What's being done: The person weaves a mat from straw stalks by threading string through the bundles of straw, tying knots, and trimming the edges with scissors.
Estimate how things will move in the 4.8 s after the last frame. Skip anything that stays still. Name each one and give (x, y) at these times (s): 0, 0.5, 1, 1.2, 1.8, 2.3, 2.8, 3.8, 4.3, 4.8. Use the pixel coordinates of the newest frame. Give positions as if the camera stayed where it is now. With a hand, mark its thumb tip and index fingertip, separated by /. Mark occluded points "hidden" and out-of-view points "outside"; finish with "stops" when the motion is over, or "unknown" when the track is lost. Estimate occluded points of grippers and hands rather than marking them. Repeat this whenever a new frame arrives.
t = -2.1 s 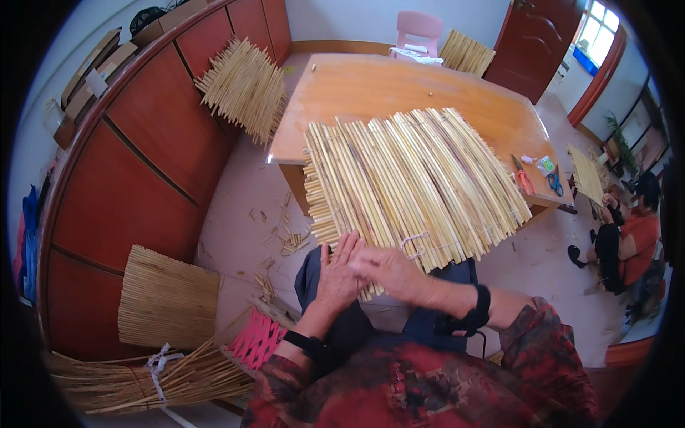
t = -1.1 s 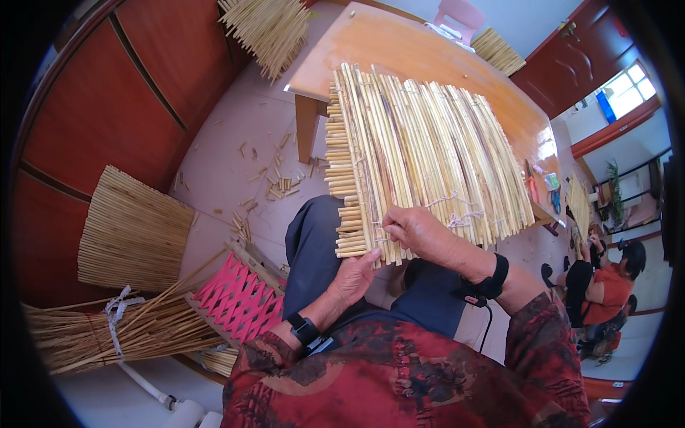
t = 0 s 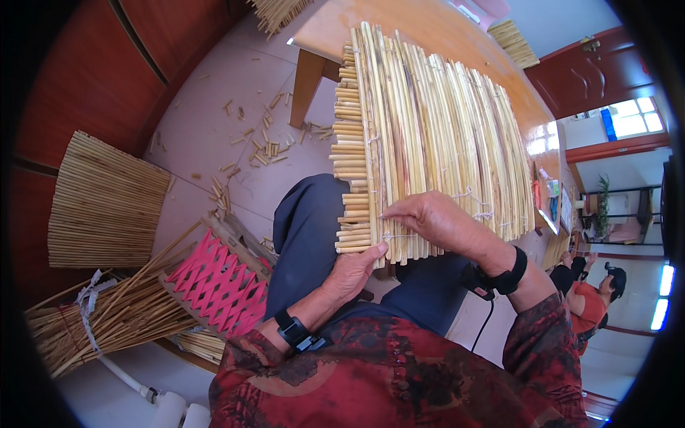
woven straw mat: (428, 148) (422, 144) (421, 139) (423, 141) (525, 105) (637, 276) (618, 343) (538, 217) (560, 245) (564, 248)
white string: (475, 208) (472, 207) (456, 194) (457, 198) (491, 205) (491, 205) hidden hidden hidden hidden
long metal needle: (382, 219) (380, 220) hidden hidden hidden (577, 365) hidden hidden hidden hidden
left hand: (383, 246)/(382, 226) (383, 245)/(383, 226) (385, 245)/(384, 227) (385, 247)/(383, 230) (427, 236)/(430, 209) (539, 355)/(597, 327) (546, 404)/(580, 385) (427, 270)/(463, 247) (446, 273)/(483, 250) (451, 271)/(489, 250)
right hand: (397, 221)/(388, 216) (398, 220)/(388, 214) (394, 227)/(393, 224) (393, 227)/(390, 221) (534, 164)/(535, 135) (618, 296)/(619, 253) (587, 354)/(598, 323) (416, 255)/(423, 237) (438, 268)/(446, 253) (443, 269)/(453, 257)

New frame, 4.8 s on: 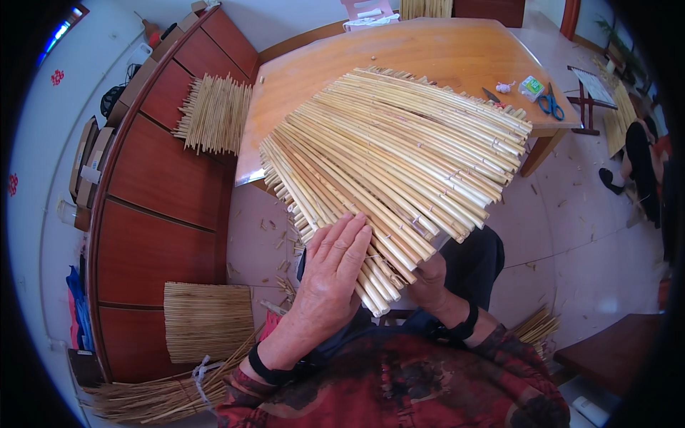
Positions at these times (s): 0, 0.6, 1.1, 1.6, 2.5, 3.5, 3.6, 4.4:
right hand: (398, 263)/(388, 248) (402, 260)/(396, 243) (407, 271)/(405, 275) (410, 271)/(405, 277) (404, 268)/(393, 260) (400, 272)/(391, 253) (400, 270)/(391, 252) (401, 274)/(396, 264)

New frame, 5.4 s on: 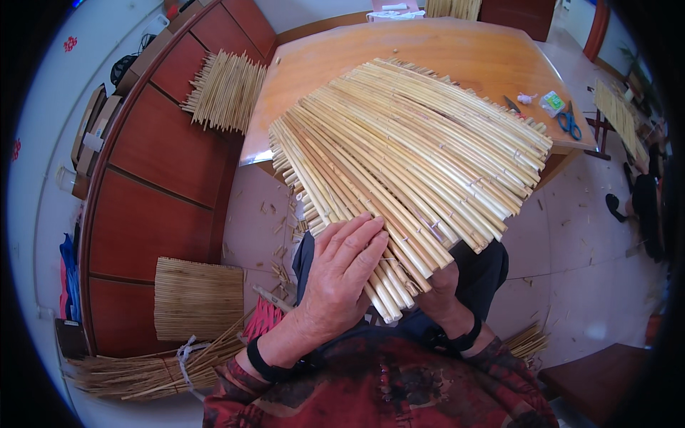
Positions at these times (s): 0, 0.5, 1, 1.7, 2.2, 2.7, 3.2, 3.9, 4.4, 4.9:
woven straw mat: (402, 169) (399, 165) (393, 164) (392, 162) (391, 158) (390, 148) (374, 159) (347, 159) stops
long metal needle: hidden hidden (387, 266) hidden hidden hidden hidden hidden hidden (388, 245)
left hand: (373, 266)/(386, 235) (367, 268)/(379, 237) (373, 265)/(380, 238) (367, 269)/(381, 238) (364, 270)/(381, 237) (375, 274)/(389, 239) (363, 260)/(372, 239) (371, 262)/(381, 242) (366, 257)/(375, 237) (366, 254)/(374, 232)
right hand: (408, 264)/(400, 247) (406, 269)/(402, 249) (410, 268)/(403, 255) (416, 275)/(406, 270) (410, 265)/(399, 254) (428, 241)/(409, 231) (450, 285)/(451, 277) (380, 245)/(383, 239) (385, 250)/(383, 241) (392, 249)/(395, 239)

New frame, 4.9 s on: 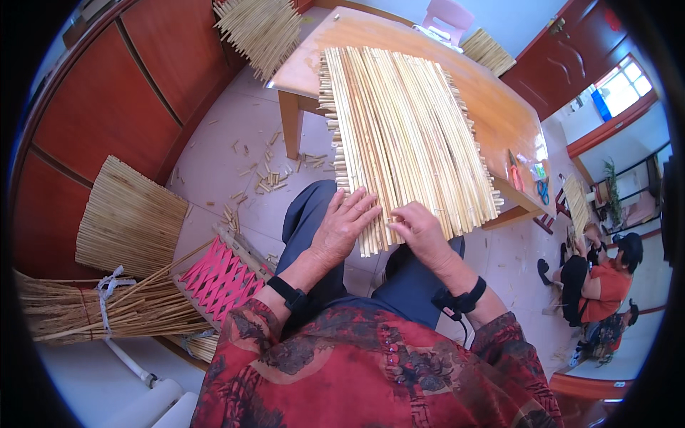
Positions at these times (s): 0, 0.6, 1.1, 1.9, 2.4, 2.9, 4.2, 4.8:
white string: hidden (400, 207) (405, 222) (337, 243) (289, 243) (460, 175) (434, 192) (432, 193)
long metal needle: (390, 221) (405, 184) hidden hidden hidden hidden (417, 171) (417, 171)
left hand: (360, 223)/(376, 207) (358, 222)/(376, 208) (346, 241)/(347, 220) (316, 257)/(317, 262) (232, 257)/(233, 260) (322, 224)/(325, 229) (317, 222)/(324, 216) (332, 238)/(340, 236)
right hand: (392, 226)/(397, 218) (426, 166)/(421, 175) (455, 190)/(447, 194) (459, 185)/(450, 190) (454, 159)/(445, 163) (601, 62)/(587, 48) (405, 226)/(406, 220) (399, 222)/(403, 225)

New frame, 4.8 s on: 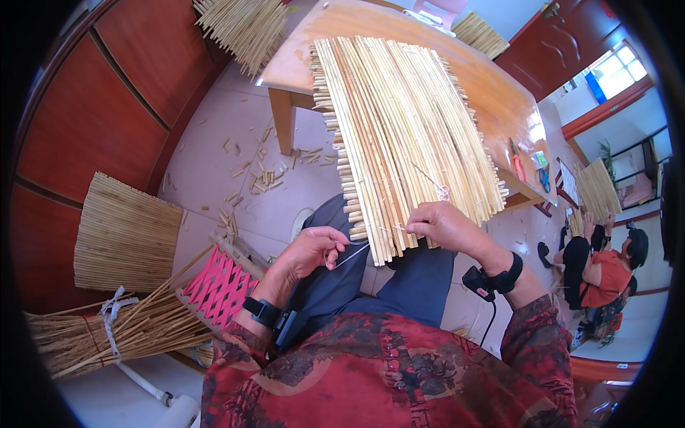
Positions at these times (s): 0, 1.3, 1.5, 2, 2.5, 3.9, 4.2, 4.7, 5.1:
woven straw mat: (402, 141) (396, 144) (396, 144) (405, 136) (406, 141) (390, 148) (390, 148) (401, 148) (406, 147)
white string: (440, 194) (439, 188) (436, 187) (436, 183) (435, 193) (425, 195) (426, 195) (469, 167) (440, 185)
long metal needle: (425, 174) (425, 174) (425, 174) hidden hidden hidden hidden (552, 32) hidden
left hand: (337, 243)/(345, 240) (365, 219)/(374, 214) (374, 228)/(380, 222) (371, 240)/(373, 221) (365, 220)/(378, 217) (362, 251)/(367, 257) (371, 245)/(374, 253) (382, 224)/(389, 213) (377, 241)/(381, 226)
right hand: (408, 226)/(412, 228) (489, 139)/(471, 142) (494, 134)/(479, 136) (467, 135)/(455, 143) (483, 150)/(470, 154) (487, 134)/(478, 140) (497, 127)/(486, 132) (598, 49)/(581, 38) (491, 99)/(487, 111)

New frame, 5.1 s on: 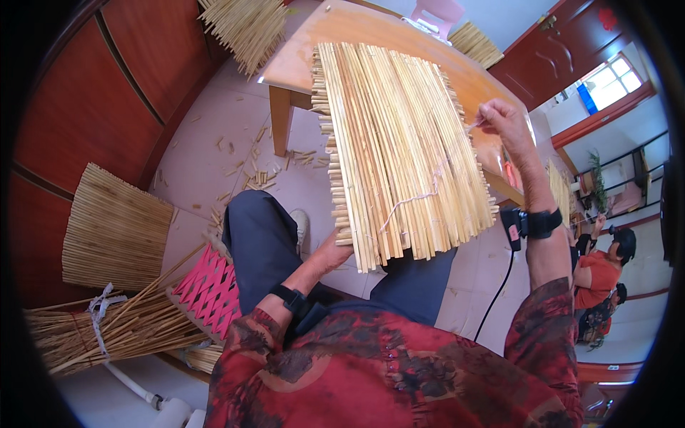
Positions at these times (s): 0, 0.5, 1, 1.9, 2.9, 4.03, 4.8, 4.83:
woven straw mat: (398, 152) (397, 148) (392, 153) (391, 148) (390, 140) (404, 143) (414, 148) (414, 148)
white string: (430, 190) (426, 184) (428, 166) (428, 171) (424, 166) (428, 170) (490, 246) (495, 250)
left hand: (366, 246)/(369, 230) (363, 245)/(367, 232) (364, 250)/(369, 235) (370, 237)/(374, 223) (363, 258)/(367, 233) (358, 234)/(360, 226) (357, 261)/(348, 258) (366, 256)/(359, 249)
right hand: (484, 108)/(479, 119) (503, 102)/(501, 87) (395, 225)/(396, 223) (389, 215)/(387, 223) (379, 177)/(371, 188) (352, 201)/(343, 218) (553, 267)/(548, 275) (559, 271)/(553, 278)

